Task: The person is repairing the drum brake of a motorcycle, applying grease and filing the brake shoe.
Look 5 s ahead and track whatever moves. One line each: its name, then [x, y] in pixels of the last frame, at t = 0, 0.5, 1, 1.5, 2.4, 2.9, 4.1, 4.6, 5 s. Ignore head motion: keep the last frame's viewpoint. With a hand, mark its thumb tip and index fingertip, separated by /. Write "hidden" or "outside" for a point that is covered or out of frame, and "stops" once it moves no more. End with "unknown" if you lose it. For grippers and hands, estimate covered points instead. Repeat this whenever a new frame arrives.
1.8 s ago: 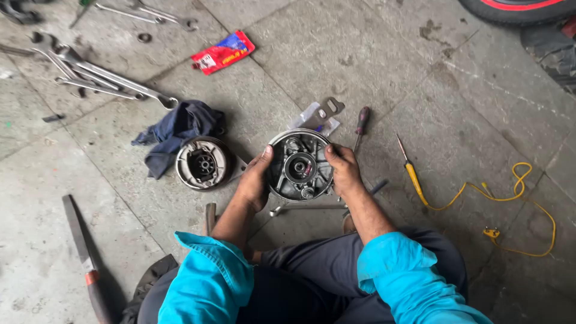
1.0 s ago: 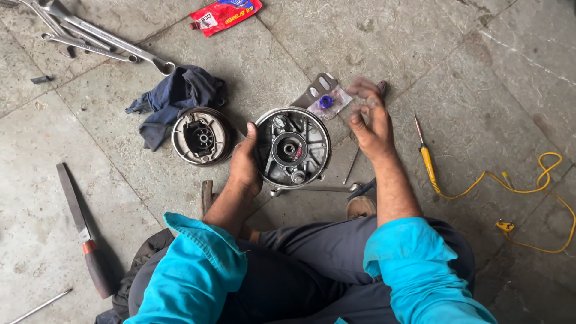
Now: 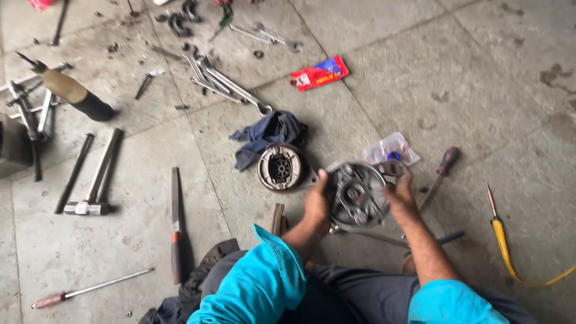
round metal brake backing plate with lever: [355, 194] [374, 210] [361, 191] stops
red and blue grease pouch: [320, 73] [320, 73] [320, 73] [320, 73] [375, 211] [392, 233] [390, 225] [412, 207] [401, 196]
left hand: [322, 171]/[342, 175] [357, 185]/[353, 189] [336, 152]/[332, 154] [305, 99]/[310, 76] [385, 190]/[387, 177] [370, 194]/[379, 179] [358, 205]/[364, 202] [318, 194]/[315, 192] [385, 232]/[379, 206]
right hand: [385, 189]/[397, 161] [407, 174]/[411, 170] [399, 185]/[400, 186] [410, 182]/[420, 179] [379, 217]/[377, 178] [387, 230]/[380, 218] [384, 221]/[384, 210] [413, 195]/[411, 188] [412, 181]/[409, 171]

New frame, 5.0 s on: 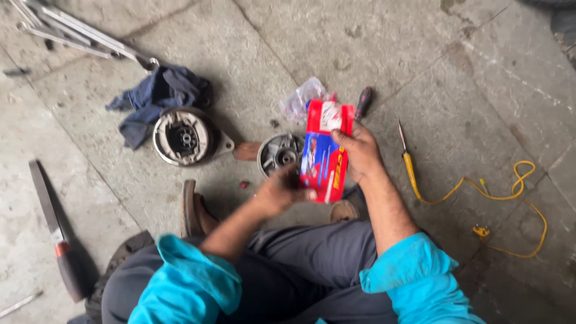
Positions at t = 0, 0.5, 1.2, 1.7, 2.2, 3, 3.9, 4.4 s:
red and blue grease pouch: [326, 151] [300, 126] [302, 144] [307, 169] [310, 179] [340, 195] [326, 186] [324, 185]
left hand: [314, 192]/[305, 163] [302, 167]/[296, 148] [299, 158]/[297, 151] [301, 163]/[299, 162] [303, 167]/[301, 153] [328, 182]/[337, 188] stops
right hand: [334, 132]/[330, 121] [307, 163]/[304, 152] [305, 164]/[303, 158] [305, 163]/[308, 150] [312, 162]/[312, 151] [335, 180]/[338, 165] [323, 171]/[330, 176] [321, 167]/[330, 171]

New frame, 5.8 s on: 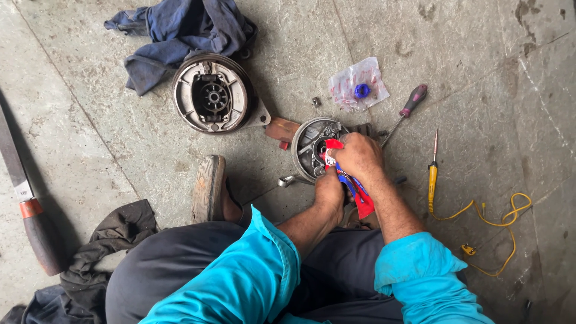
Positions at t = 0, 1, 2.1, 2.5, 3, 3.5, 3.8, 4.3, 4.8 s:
red and blue grease pouch: [349, 181] [363, 186] [356, 194] [353, 196] [352, 194] [350, 197] [353, 184] [398, 172] [426, 151]
left hand: [334, 164]/[347, 175] [350, 169]/[364, 187] [346, 174]/[361, 184] [342, 174]/[356, 180] [339, 169]/[354, 180] [331, 163]/[350, 172] [336, 163]/[355, 171] [329, 143]/[317, 140] [277, 117]/[273, 114]
right hand: [329, 154]/[338, 150] [352, 159]/[361, 154] [348, 158]/[353, 157] [344, 158]/[351, 158] [345, 156]/[352, 157] [338, 154]/[345, 152] [336, 148]/[344, 139] [406, 147]/[401, 143] [439, 132]/[434, 127]

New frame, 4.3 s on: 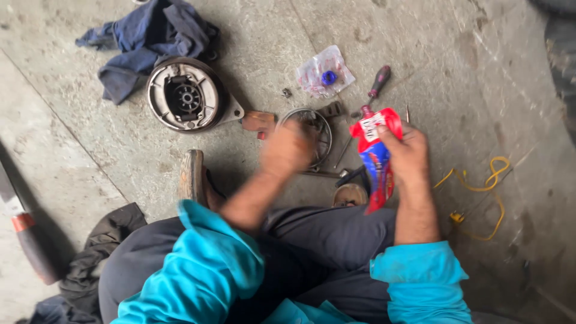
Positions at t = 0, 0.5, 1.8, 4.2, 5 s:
round metal brake backing plate with lever: [311, 137] [311, 137] [311, 137] [311, 137] [293, 130]
red and blue grease pouch: [377, 155] [401, 130] [344, 146] outside outside
small red pouch cap: [262, 135] hidden [322, 111] hidden outside
small blue plastic gear: [328, 78] [328, 78] [328, 78] [328, 78] [320, 67]
left hand: [307, 136]/[295, 135] [255, 118]/[252, 117] [323, 119]/[327, 107] outside [274, 141]/[255, 147]
right hand: [380, 129]/[376, 126] [409, 109]/[404, 106] [341, 120]/[342, 114] [356, 83]/[360, 78] [316, 76]/[319, 68]

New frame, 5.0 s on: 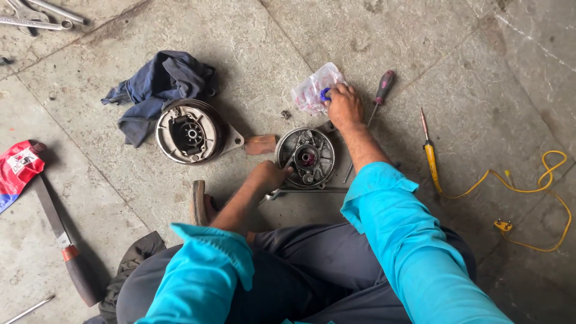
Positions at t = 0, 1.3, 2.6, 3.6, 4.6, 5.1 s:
round metal brake backing plate with lever: [306, 157] [255, 133] [296, 145] [289, 141] [295, 143] [302, 144]
small blue plastic gear: [325, 94] [375, 103] [303, 147] [296, 141] [305, 137] [302, 141]
left hand: [292, 170]/[277, 177] [244, 147]/[235, 130] [268, 164]/[286, 122] [278, 164]/[274, 117] [291, 175]/[276, 116] [307, 177]/[289, 128]
right hand: [326, 103]/[328, 94] [373, 105]/[377, 90] [303, 159]/[305, 132] [297, 150]/[301, 129] [306, 144]/[315, 137] [314, 142]/[319, 156]

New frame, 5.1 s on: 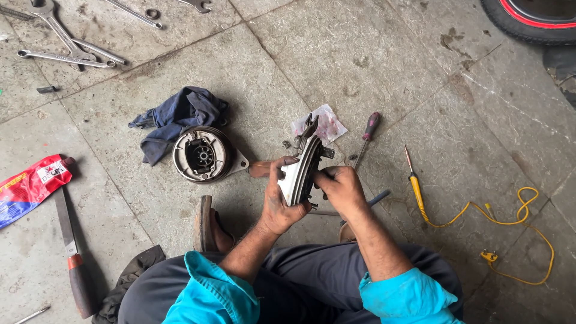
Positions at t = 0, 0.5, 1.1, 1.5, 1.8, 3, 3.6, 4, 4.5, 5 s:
round metal brake backing plate with lever: [303, 171] [296, 173] [298, 175] [292, 176] [290, 181] [288, 176] [289, 180] [286, 179] [279, 168] [272, 159]
left hand: [307, 203]/[293, 160] [281, 190]/[288, 157] [284, 187]/[290, 160] [285, 187]/[275, 155] [283, 185]/[279, 163] [281, 187]/[265, 162] [277, 185]/[279, 163] [277, 184]/[280, 165] [269, 173]/[264, 151] [262, 168]/[261, 144]
right hand: [314, 174]/[318, 187] [326, 166]/[329, 174] [308, 186]/[305, 166] [300, 187]/[301, 169] [300, 190]/[300, 173] [295, 181]/[299, 169] [295, 190]/[294, 172] [294, 188]/[293, 171] [347, 140]/[348, 134] [359, 138]/[347, 139]

